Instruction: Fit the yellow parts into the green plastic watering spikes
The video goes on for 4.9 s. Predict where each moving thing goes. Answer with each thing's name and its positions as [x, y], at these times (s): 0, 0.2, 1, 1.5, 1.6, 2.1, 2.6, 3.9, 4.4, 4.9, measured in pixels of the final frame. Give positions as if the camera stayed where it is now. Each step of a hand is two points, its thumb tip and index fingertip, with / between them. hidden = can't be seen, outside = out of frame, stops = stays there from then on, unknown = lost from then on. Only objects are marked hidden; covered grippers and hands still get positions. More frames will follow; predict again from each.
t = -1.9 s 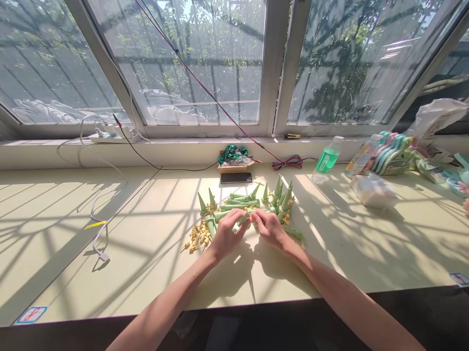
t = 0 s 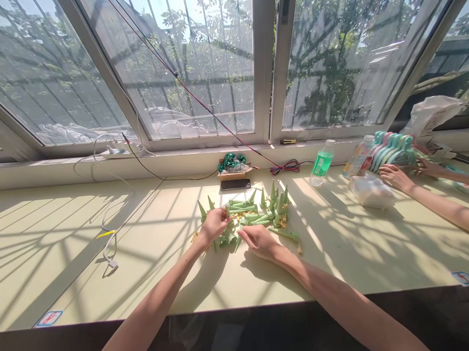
left hand: [234, 217]/[231, 220] [235, 217]/[231, 219] [221, 191]/[218, 184] [226, 193]/[223, 183] [226, 193]/[223, 184] [226, 193]/[225, 185] [225, 192]/[223, 179] [226, 191]/[223, 180] [226, 192]/[224, 184] [224, 189]/[221, 182]
right hand: [241, 233]/[252, 242] [241, 233]/[251, 242] [231, 257]/[249, 263] [230, 264]/[250, 265] [231, 264]/[251, 264] [234, 264]/[252, 263] [236, 263]/[252, 260] [236, 262]/[251, 260] [234, 263]/[251, 264] [230, 261]/[247, 265]

